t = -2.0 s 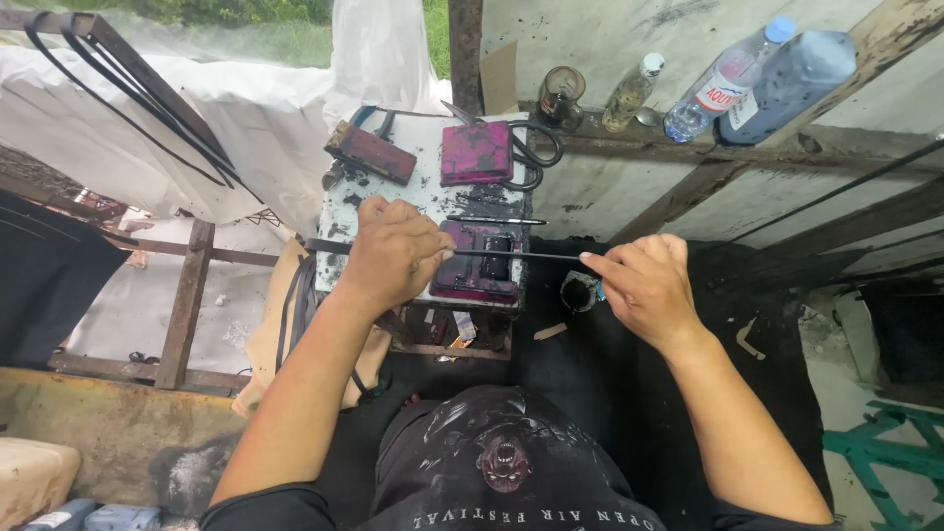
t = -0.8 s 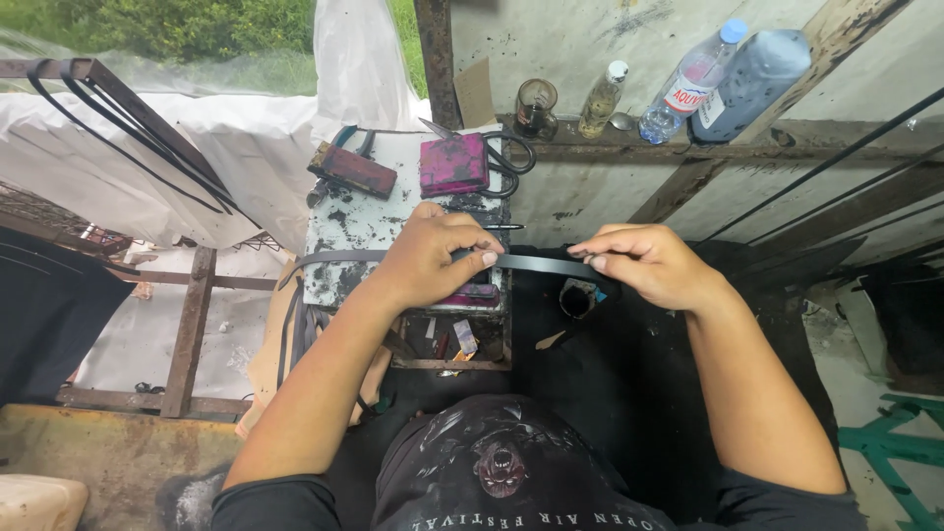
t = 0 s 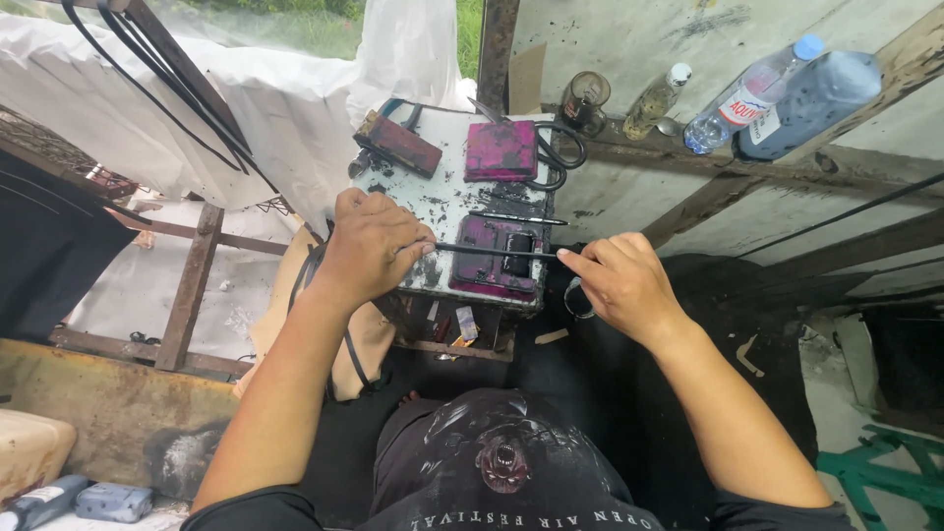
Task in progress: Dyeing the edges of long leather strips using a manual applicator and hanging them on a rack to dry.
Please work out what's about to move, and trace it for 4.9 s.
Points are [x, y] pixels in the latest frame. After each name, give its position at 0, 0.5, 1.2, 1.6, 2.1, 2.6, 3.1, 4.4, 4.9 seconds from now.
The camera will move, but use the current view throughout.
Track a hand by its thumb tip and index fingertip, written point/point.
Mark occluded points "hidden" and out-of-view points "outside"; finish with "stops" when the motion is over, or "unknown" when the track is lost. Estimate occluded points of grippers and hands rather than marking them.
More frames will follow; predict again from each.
long black leather strip: [501, 252] [533, 259] [581, 271] [597, 273] [572, 265] [516, 252] [537, 257] [604, 275] [587, 264]
left hand: [431, 244]/[428, 240] [465, 247]/[462, 246] [519, 257]/[517, 254] [530, 257]/[527, 255] [520, 252]/[525, 250] [430, 241]/[431, 235] [453, 247]/[450, 246] [529, 250]/[532, 246] [546, 255]/[550, 248]
right hand: [582, 268]/[564, 258] [610, 274]/[595, 266] [668, 290]/[649, 285] [679, 285]/[658, 279] [626, 265]/[606, 260] [600, 265]/[581, 261] [613, 272]/[593, 267] [676, 277]/[655, 274] [619, 262]/[603, 256]

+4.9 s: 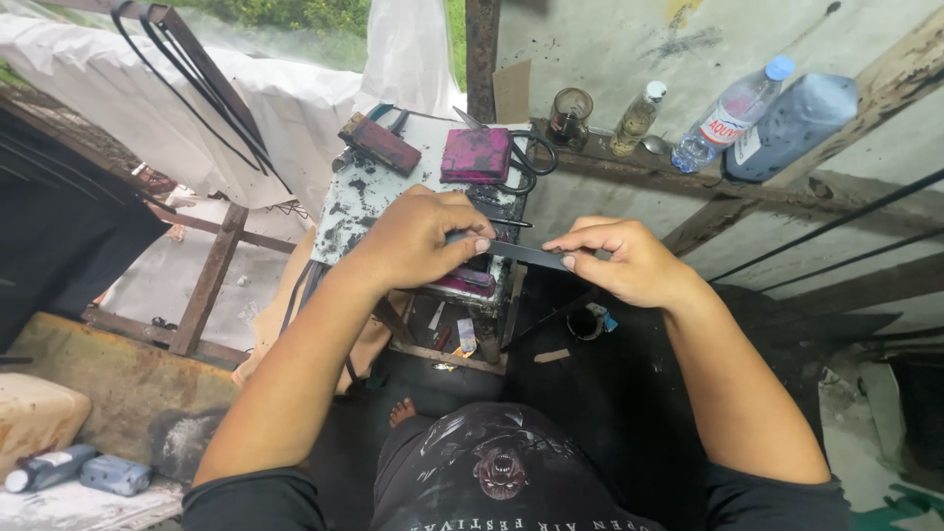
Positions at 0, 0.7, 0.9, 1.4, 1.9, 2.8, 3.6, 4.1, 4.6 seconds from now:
long black leather strip: [531, 257] [453, 242] [451, 241] [485, 248] [535, 259] [560, 250] [482, 238] [489, 245] [529, 255]
left hand: [486, 243]/[492, 237] [380, 235]/[380, 227] [383, 234]/[383, 226] [417, 235]/[418, 234] [463, 241]/[463, 242] [499, 226]/[498, 224] [388, 218]/[391, 210] [398, 227]/[399, 221] [436, 235]/[435, 232]
right hand: [566, 259]/[551, 252] [533, 255]/[512, 248] [529, 252]/[508, 248] [563, 261]/[542, 258] [611, 275]/[592, 272] [612, 261]/[593, 256] [573, 256]/[558, 252] [571, 262]/[554, 256] [611, 273]/[596, 269]

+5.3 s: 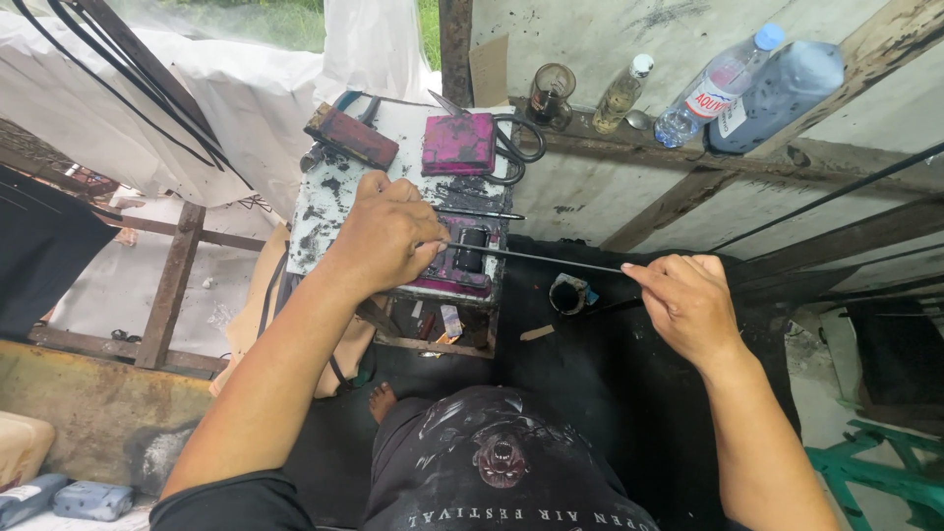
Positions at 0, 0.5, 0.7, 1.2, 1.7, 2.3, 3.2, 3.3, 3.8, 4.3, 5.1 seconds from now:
long black leather strip: [553, 261] [581, 267] [586, 269] [611, 276] [661, 267] [681, 227] [695, 208] [695, 207] [662, 208] [591, 223] [608, 225]
left hand: [440, 244]/[444, 238] [474, 249]/[478, 245] [471, 249]/[475, 246] [487, 246]/[492, 261] [517, 250]/[524, 246] [506, 244]/[513, 243] [509, 247]/[516, 238] [510, 249]/[518, 237] [507, 249]/[509, 243] [463, 233]/[467, 229] [492, 244]/[495, 240]
right hand: [645, 278]/[631, 275] [675, 290]/[662, 284] [680, 294]/[664, 287] [716, 300]/[690, 295] [757, 312]/[743, 293] [736, 282]/[728, 261] [712, 254]/[707, 237] [710, 254]/[703, 239] [677, 253]/[669, 239] [629, 255]/[618, 240] [640, 259]/[629, 246]

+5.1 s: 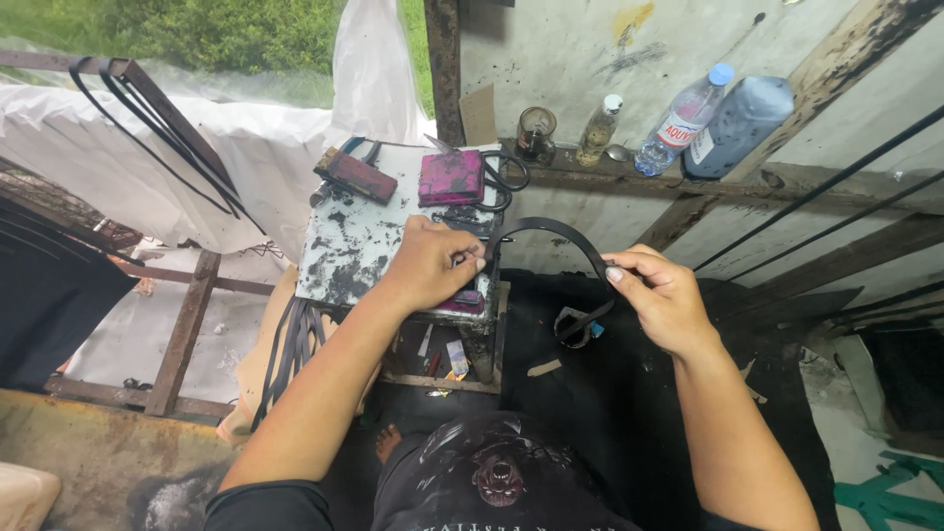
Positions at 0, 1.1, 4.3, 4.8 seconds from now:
long black leather strip: [581, 242] [700, 289] outside outside
left hand: [477, 264]/[479, 260] [644, 233]/[642, 245] [799, 337]/[791, 314] outside
right hand: [613, 272]/[602, 260] [715, 328]/[695, 326] outside outside

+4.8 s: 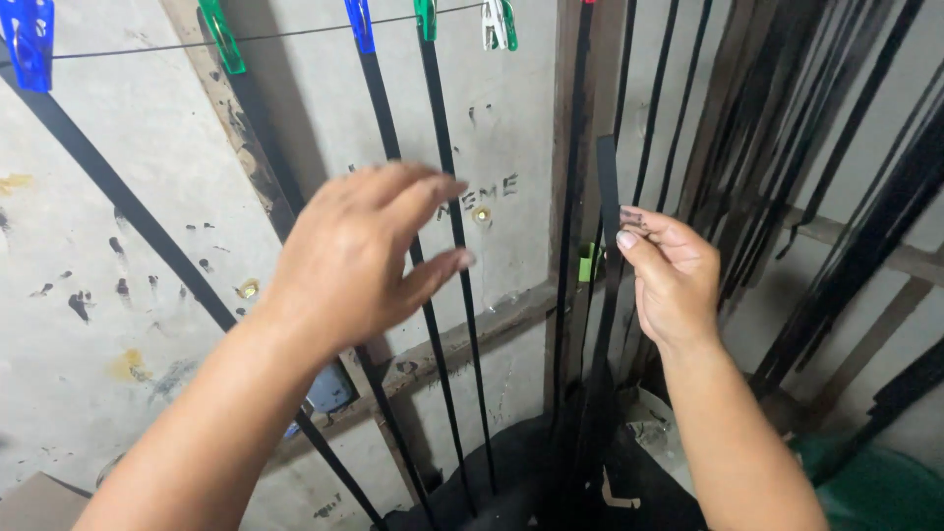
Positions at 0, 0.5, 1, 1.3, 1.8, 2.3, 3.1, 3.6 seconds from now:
long black leather strip: [606, 317] [605, 274] [576, 246] [567, 225] [565, 201] [571, 193] [560, 194] [558, 206]
green plastic clothespin: [509, 25] [508, 5] outside outside [505, 8] [509, 10] [517, 9] [526, 7]
left hand: [471, 257]/[459, 188] [502, 60]/outside [523, 14]/outside outside outside outside outside outside
right hand: [622, 237]/[630, 209] [591, 223]/[588, 199] [553, 194]/[549, 173] [541, 163]/[537, 140] [542, 132]/[541, 108] [542, 114]/[539, 91] [546, 172]/[541, 146] [545, 245]/[541, 214]

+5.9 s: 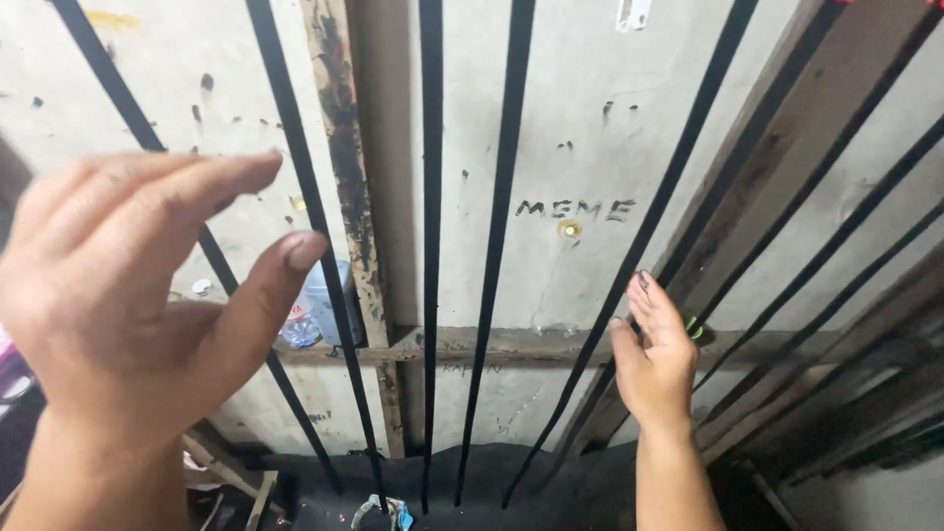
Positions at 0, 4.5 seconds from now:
left hand: [311, 228]/[265, 171] [236, 495]/[263, 465]
right hand: [615, 322]/[644, 277] [258, 144]/[305, 113]

